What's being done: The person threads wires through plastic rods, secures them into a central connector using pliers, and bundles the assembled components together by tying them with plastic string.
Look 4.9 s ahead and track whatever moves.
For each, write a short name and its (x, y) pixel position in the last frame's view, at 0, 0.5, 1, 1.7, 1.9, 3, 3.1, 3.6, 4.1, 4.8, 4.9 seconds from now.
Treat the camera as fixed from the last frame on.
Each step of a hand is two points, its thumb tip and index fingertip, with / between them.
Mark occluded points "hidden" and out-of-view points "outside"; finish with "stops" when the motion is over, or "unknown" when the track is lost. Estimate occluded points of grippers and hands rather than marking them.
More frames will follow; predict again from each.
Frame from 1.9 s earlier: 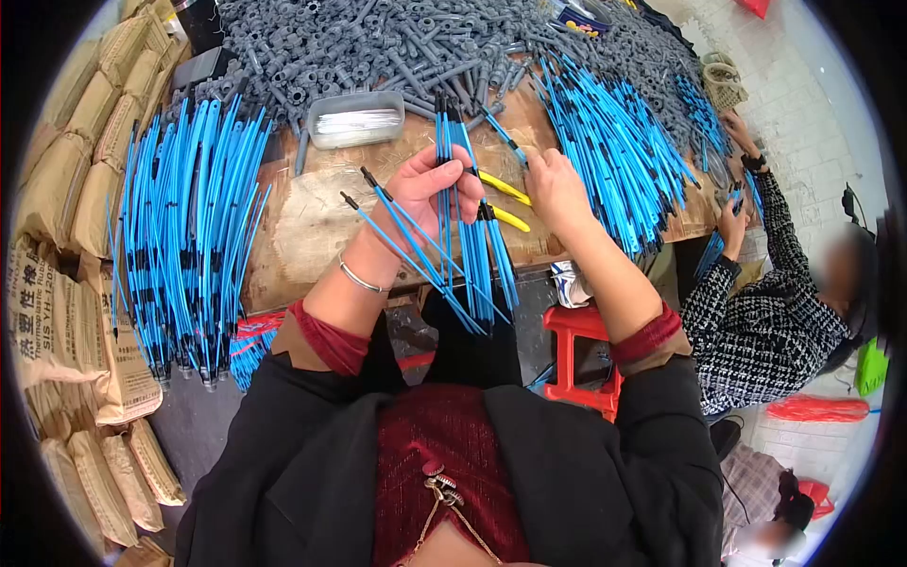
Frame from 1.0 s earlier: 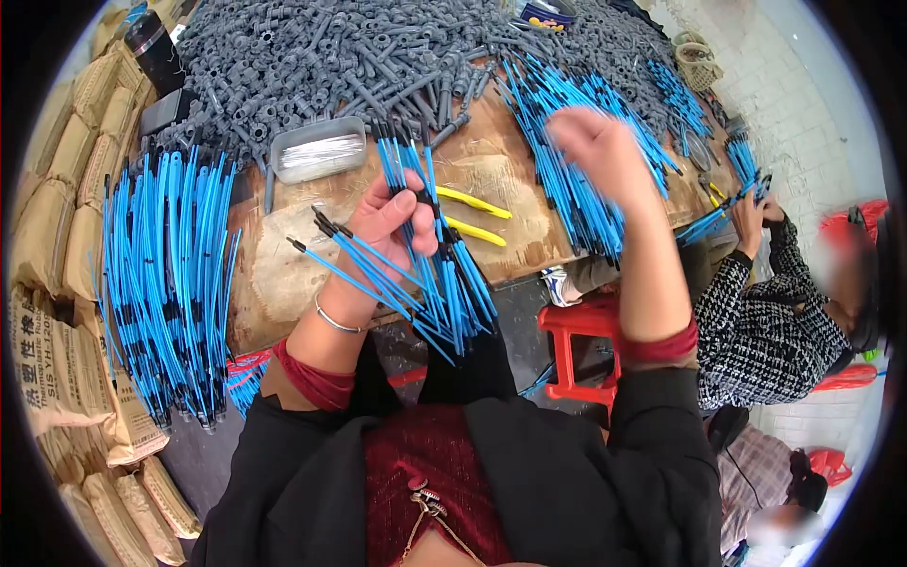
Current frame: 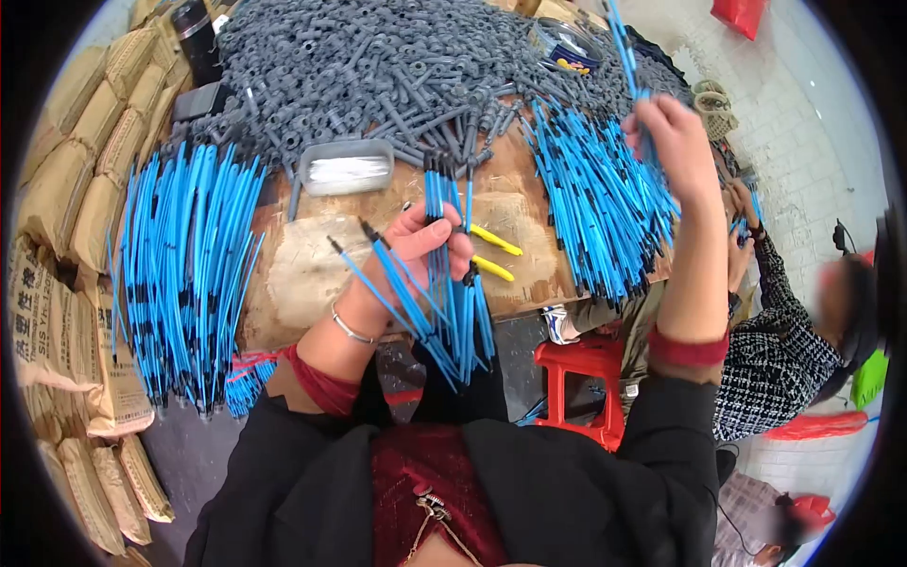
bundle of blue plastic rods with black joints: (448, 264) (444, 276) (449, 267) (458, 253) (462, 248) (459, 283) (456, 324) (377, 366) (392, 411) (377, 355) (370, 357)
blue plastic rod with black joints: (629, 74) (474, 248) (482, 240) hidden hidden hidden hidden hidden hidden hidden hidden
blue plastic rod with black joints: hidden hidden hidden (642, 175) (639, 175) (516, 248) (506, 277) hidden hidden hidden hidden
left hand: (441, 222)/(453, 216) (432, 235)/(448, 215) (441, 223)/(450, 206) (449, 233)/(460, 225) (447, 234)/(463, 227) (448, 249)/(466, 233) (445, 295)/(471, 275) (396, 358)/(392, 335) (404, 402)/(405, 381) (388, 348)/(395, 332) (382, 351)/(389, 334)
right hand: (637, 105)/(631, 114) (508, 284)/(516, 285) (505, 267)/(514, 270) (628, 173)/(635, 169) (622, 172)/(635, 171) (544, 292)/(534, 282) (523, 318)/(515, 306) (456, 398)/(455, 373) outside (410, 382)/(388, 360) (380, 394)/(358, 374)

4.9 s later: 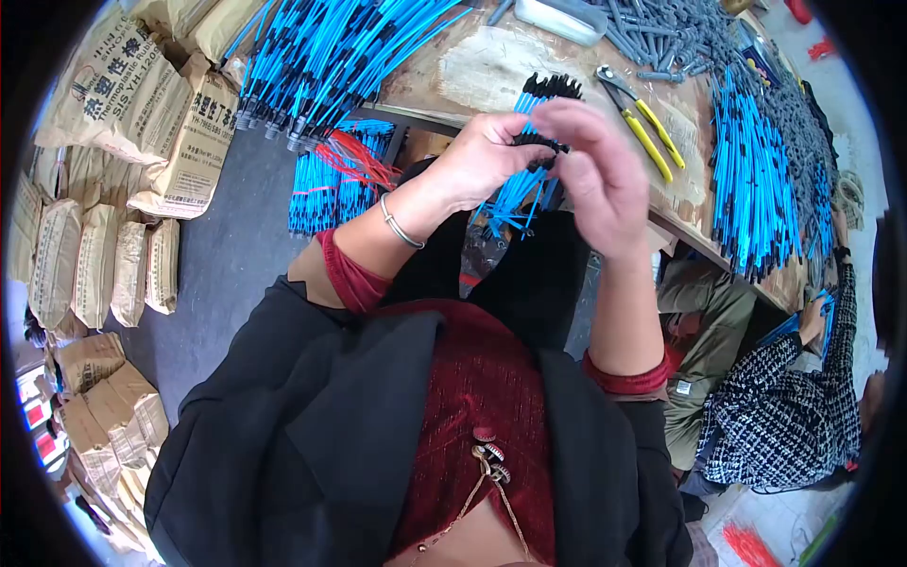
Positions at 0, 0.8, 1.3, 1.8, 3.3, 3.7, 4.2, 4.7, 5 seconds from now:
bundle of blue plastic rods with black joints: (533, 150) (506, 182) (520, 129) (517, 134) (521, 140) (522, 141) (519, 134) stops
left hand: (550, 150)/(568, 137) (538, 182)/(545, 180) (539, 129)/(551, 125) (534, 130)/(545, 130) (545, 135)/(551, 127) (543, 135)/(555, 129) (539, 129)/(550, 128) stops
right hand: (559, 156)/(550, 121) (500, 134)/(499, 112) (574, 8)/(576, 8) outside/(580, 0) (601, 127)/(594, 95) (594, 120)/(588, 90) (605, 114)/(584, 82) (606, 120)/(585, 82) (593, 106)/(578, 79)

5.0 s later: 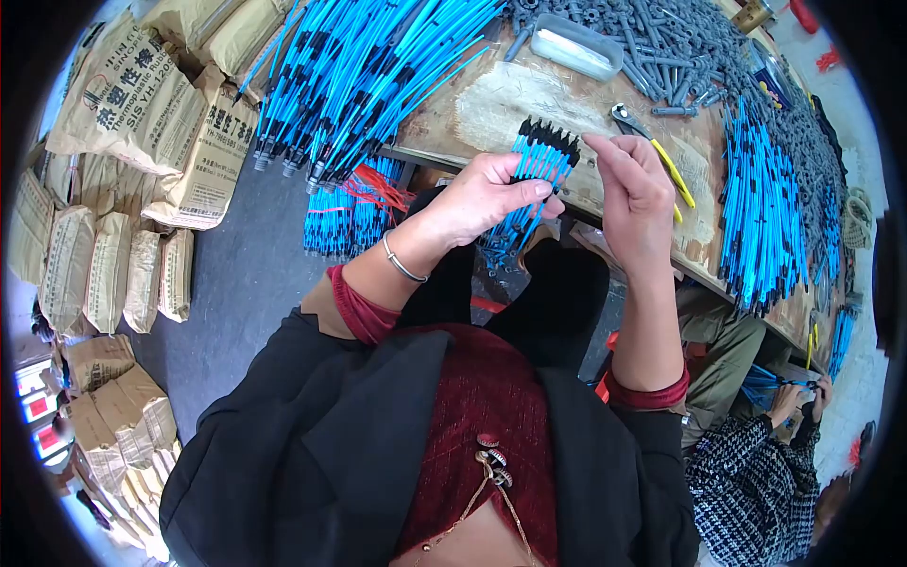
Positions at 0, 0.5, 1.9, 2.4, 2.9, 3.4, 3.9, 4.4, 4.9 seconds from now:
bundle of blue plastic rods with black joints: (529, 187) (532, 182) (533, 183) (530, 184) (531, 186) (533, 188) (528, 190) (521, 211) (524, 201)
thin metal wire: (575, 136) hidden (577, 127) (567, 125) (564, 128) (567, 131) (557, 129) (580, 189) (579, 179)
left hand: (546, 185)/(559, 182) (541, 160)/(559, 173) (544, 159)/(562, 173) (542, 163)/(560, 176) (541, 167)/(560, 182) (545, 166)/(563, 183) (544, 180)/(560, 184) (537, 219)/(552, 213) (542, 210)/(558, 204)

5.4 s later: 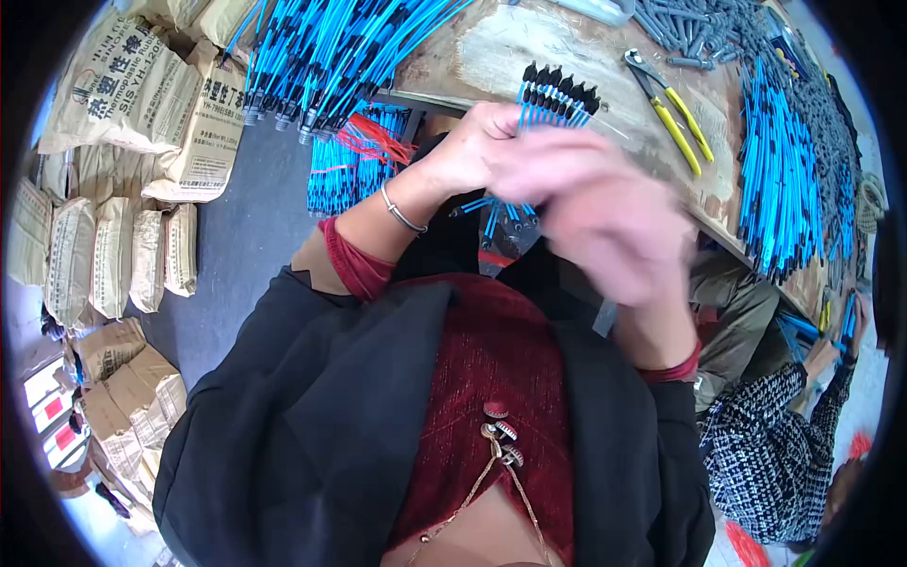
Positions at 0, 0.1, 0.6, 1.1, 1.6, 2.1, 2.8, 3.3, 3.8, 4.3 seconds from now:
thin metal wire: hidden hidden (588, 137) (586, 126) (598, 136) (599, 134) (593, 133) (576, 127) stops
right hand: (541, 245)/(557, 227) (484, 242)/(483, 239) (664, 180)/(659, 156) (664, 180)/(656, 135) (675, 176)/(664, 132) (679, 179)/(668, 134) (672, 161)/(660, 122) (647, 137)/(641, 114) (637, 121)/(630, 100) (625, 123)/(620, 87)

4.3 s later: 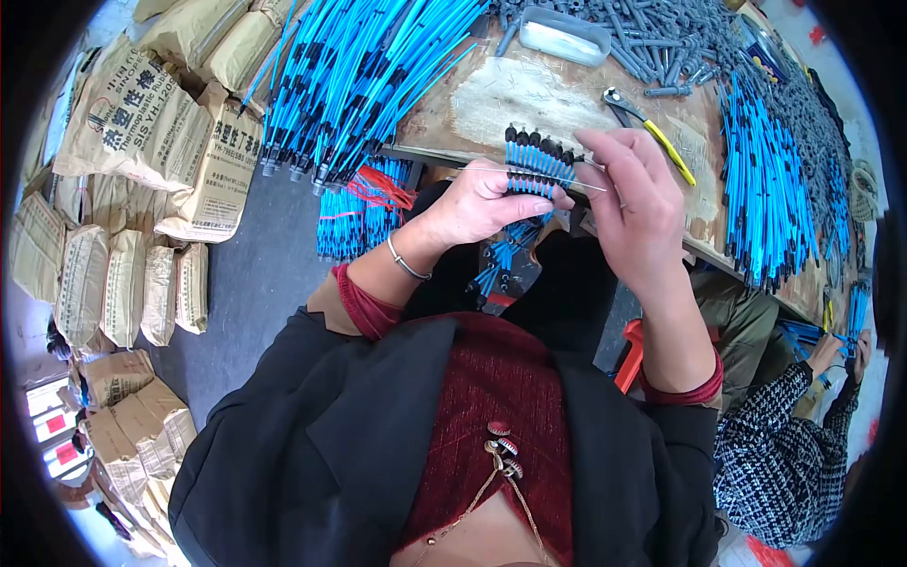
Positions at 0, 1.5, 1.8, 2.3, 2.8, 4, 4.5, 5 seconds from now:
bundle of blue plastic rods with black joints: (529, 190) (489, 192) (489, 190) (501, 192) (525, 159) (509, 211) (523, 222) (520, 223)
thin metal wire: hidden hidden hidden hidden (540, 80) (537, 241) (543, 247) (547, 248)
thin metal wire: (547, 176) (497, 174) (495, 172) (514, 181) hidden (491, 290) (496, 297) (500, 297)
left hand: (546, 207)/(555, 198) (507, 204)/(523, 193) (509, 200)/(526, 187) (517, 199)/(536, 189) (549, 161)/(554, 150) (501, 247)/(530, 237) (509, 257)/(526, 248) (514, 255)/(535, 249)
right hand: (591, 166)/(583, 135) (544, 159)/(514, 143) (538, 166)/(513, 139) (537, 163)/(527, 128) (655, 139)/(656, 104) (576, 22)/(576, 24) (621, 188)/(614, 175) (611, 175)/(606, 164)

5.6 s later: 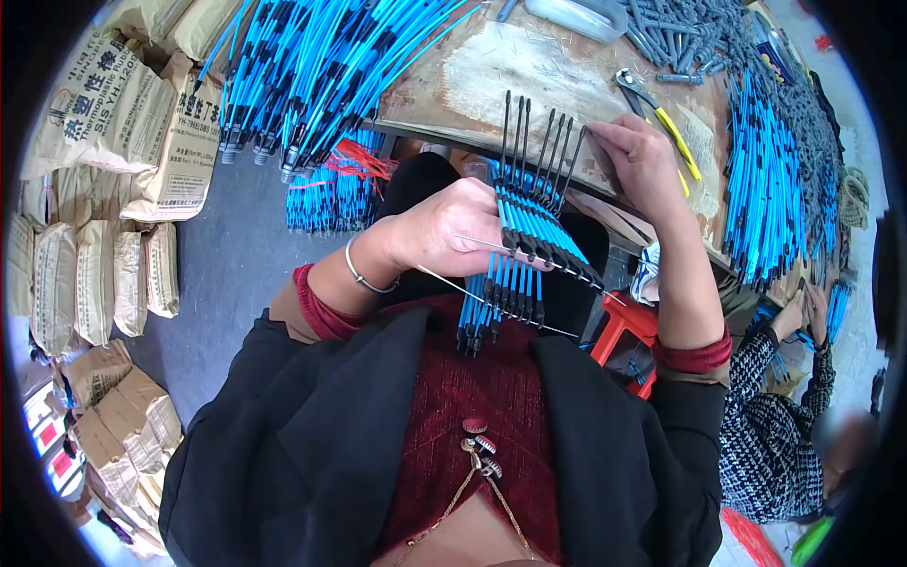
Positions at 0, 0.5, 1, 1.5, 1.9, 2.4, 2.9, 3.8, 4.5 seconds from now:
thin metal wire: (547, 261) (540, 254) (546, 252) (549, 254) (545, 249) (548, 244) (547, 237) (544, 234) (537, 228)
thin metal wire: (497, 306) (493, 301) (499, 299) (499, 298) (499, 295) (501, 290) (499, 283) (494, 279) (483, 271)
thin metal wire: (580, 129) (566, 117) (563, 119) (584, 139) (580, 137) (580, 133) stops
left hand: (517, 270)/(533, 261) (505, 272)/(540, 250) (515, 261)/(540, 259) (517, 263)/(541, 263) (519, 259)/(543, 259) (515, 254)/(542, 252) (516, 251)/(547, 251) (518, 254)/(544, 251) (528, 248)/(538, 240)
right hand: (603, 141)/(593, 126) (585, 124)/(583, 116) (589, 132)/(557, 104) (613, 147)/(593, 134) (608, 137)/(588, 131) (610, 138)/(590, 128) (613, 141)/(593, 129) (605, 132)/(587, 125) (603, 128)/(586, 121)

